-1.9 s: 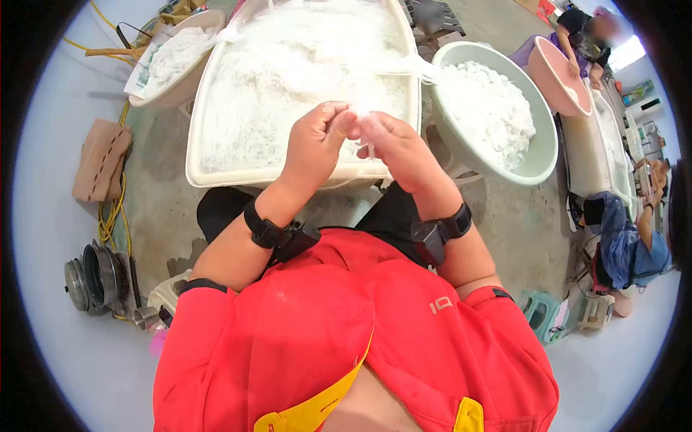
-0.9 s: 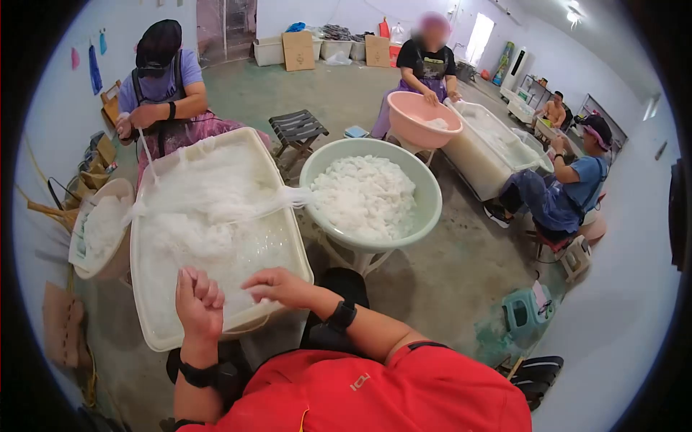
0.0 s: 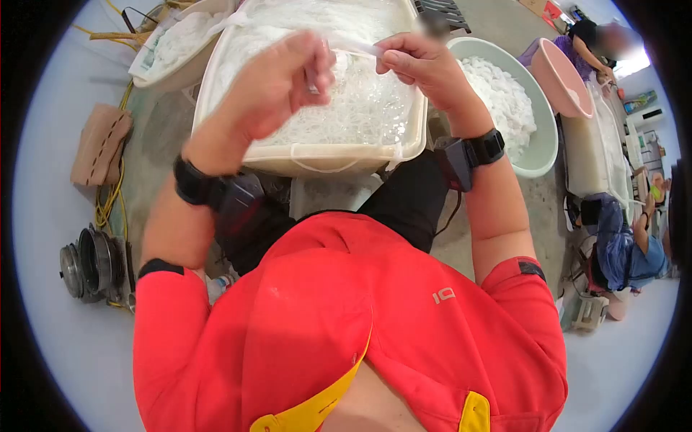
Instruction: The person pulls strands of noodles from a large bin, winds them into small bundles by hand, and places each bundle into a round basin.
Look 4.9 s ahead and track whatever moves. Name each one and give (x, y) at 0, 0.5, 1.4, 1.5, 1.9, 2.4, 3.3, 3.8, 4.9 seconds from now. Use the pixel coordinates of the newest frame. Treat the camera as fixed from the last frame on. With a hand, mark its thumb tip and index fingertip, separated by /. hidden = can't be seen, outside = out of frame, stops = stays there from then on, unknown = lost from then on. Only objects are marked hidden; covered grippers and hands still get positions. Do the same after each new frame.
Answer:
white noodle bundle: (351, 46) (365, 76) (396, 166) (397, 166) (418, 156) (349, 92) (361, 122) (387, 94) (381, 105)
right hand: (385, 54)/(374, 54) (377, 83)/(372, 84) (393, 169)/(397, 170) (395, 173)/(401, 175) (426, 144)/(422, 148) (380, 75)/(365, 75) (350, 135)/(344, 122) (381, 93)/(383, 89) (379, 103)/(376, 106)

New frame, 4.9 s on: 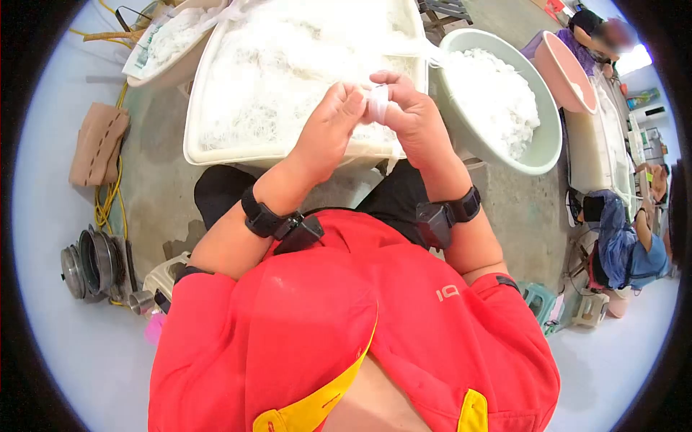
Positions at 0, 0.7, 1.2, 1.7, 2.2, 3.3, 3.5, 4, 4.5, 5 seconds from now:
white noodle bundle: (377, 104) (382, 97) (401, 112) hidden hidden hidden hidden hidden hidden hidden
white noodle bundle: hidden hidden hidden (351, 105) (338, 140) (402, 152) (390, 137) (386, 104) (368, 132) (391, 99)
left hand: (365, 100)/(369, 97) (371, 107)/(366, 93) (371, 136)/(368, 151) (324, 52)/(335, 78) (337, 124)/(343, 132) (323, 116)/(329, 129) (345, 110)/(359, 123) (378, 113)/(390, 134) (364, 125)/(356, 125) (374, 127)/(374, 115)
right hand: (375, 101)/(372, 104) (408, 87)/(396, 88) (428, 79)/(415, 92) (416, 88)/(412, 73) (350, 111)/(345, 110) (396, 152)/(403, 150) (399, 133)/(389, 133) (388, 101)/(378, 93) (361, 123)/(360, 113) (386, 96)/(382, 88)

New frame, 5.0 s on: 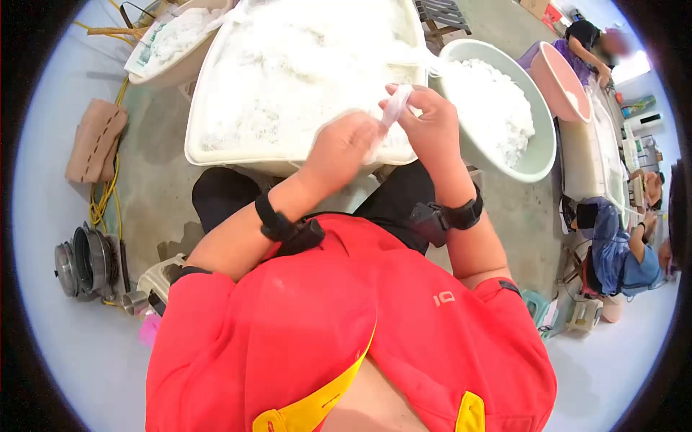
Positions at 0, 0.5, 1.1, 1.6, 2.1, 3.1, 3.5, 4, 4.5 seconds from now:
white noodle bundle: (396, 106) (404, 111) (384, 113) (398, 99) (411, 101) (409, 106) hidden hidden hidden
white noodle bundle: hidden hidden hidden hidden hidden hidden (343, 155) (347, 116) (363, 119)
left hand: (378, 133)/(378, 121) (397, 132)/(394, 157) (371, 104)/(380, 106) (392, 140)/(373, 93) (364, 132)/(354, 86) (376, 135)/(371, 156) (344, 120)/(340, 137) (281, 79)/(284, 99) (327, 179)/(328, 176)
right hand: (391, 103)/(387, 95) (401, 93)/(382, 88) (382, 109)/(377, 108) (416, 93)/(408, 93) (427, 96)/(417, 93) (440, 96)/(423, 108) (479, 106)/(472, 108) (378, 120)/(369, 114) (371, 110)/(363, 107)

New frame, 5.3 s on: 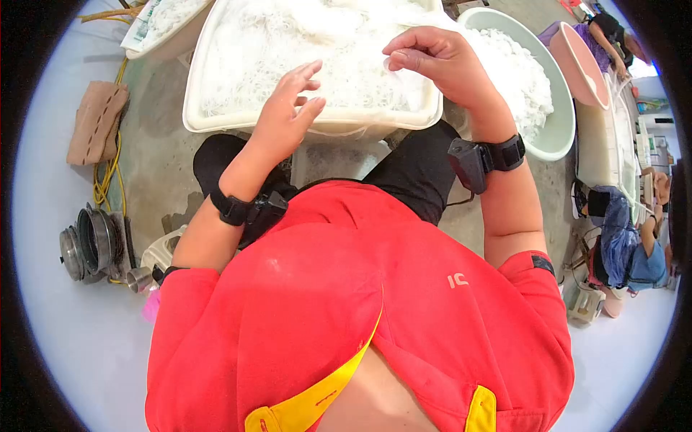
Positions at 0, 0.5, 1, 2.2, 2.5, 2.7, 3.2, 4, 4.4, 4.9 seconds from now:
white noodle bundle: (388, 65) (388, 97) (327, 132) (329, 56) (355, 64) (338, 54) (254, 99) (321, 88) (347, 90) (342, 39)
left hand: (320, 96)/(324, 79) (377, 88)/(382, 102) (270, 108)/(280, 117) outside/(312, 13) outside (278, 65)/(282, 81) (230, 68)/(243, 76) (295, 67)/(319, 74) (338, 81)/(343, 99) unknown
right hand: (395, 55)/(388, 53) (402, 55)/(399, 49) (365, 150)/(362, 135) (358, 27)/(333, 43) (366, 61)/(368, 72) (393, 26)/(389, 32) (287, 154)/(288, 129) (343, 111)/(317, 80) (361, 86)/(356, 77) (358, 51)/(351, 61)

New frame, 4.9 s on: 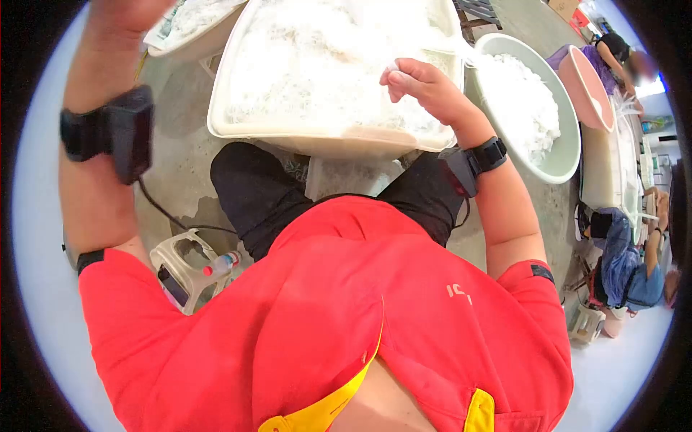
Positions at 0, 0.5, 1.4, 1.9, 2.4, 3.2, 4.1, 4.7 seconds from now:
white noodle bundle: (386, 68) (165, 20) hidden hidden hidden hidden hidden hidden
white noodle bundle: hidden hidden hidden hidden hidden hidden (389, 141) outside
right hand: (391, 76)/(382, 84) outside (376, 115)/(362, 103) (421, 30)/(417, 29) (399, 82)/(404, 80) (440, 36)/(439, 36) (396, 146)/(401, 141) outside

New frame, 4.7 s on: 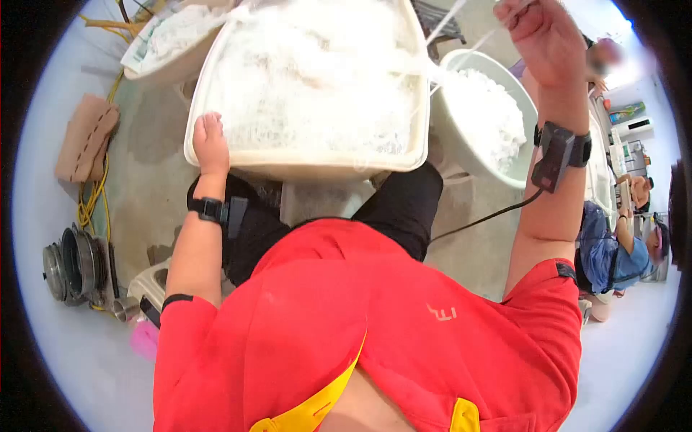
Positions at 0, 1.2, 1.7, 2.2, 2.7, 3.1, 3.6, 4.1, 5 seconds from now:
white noodle bundle: (454, 22) (356, 91) (369, 93) (452, 29) (331, 70) (363, 136) (377, 111) (386, 116) (406, 102)
left hand: (208, 114)/(218, 116) (337, 68)/(342, 87) unknown
right hand: outside (370, 91)/(362, 75) (361, 94)/(354, 104) outside (380, 74)/(375, 75) (354, 147)/(343, 128) (374, 110)/(369, 109) (378, 114)/(365, 116) (419, 94)/(414, 96)

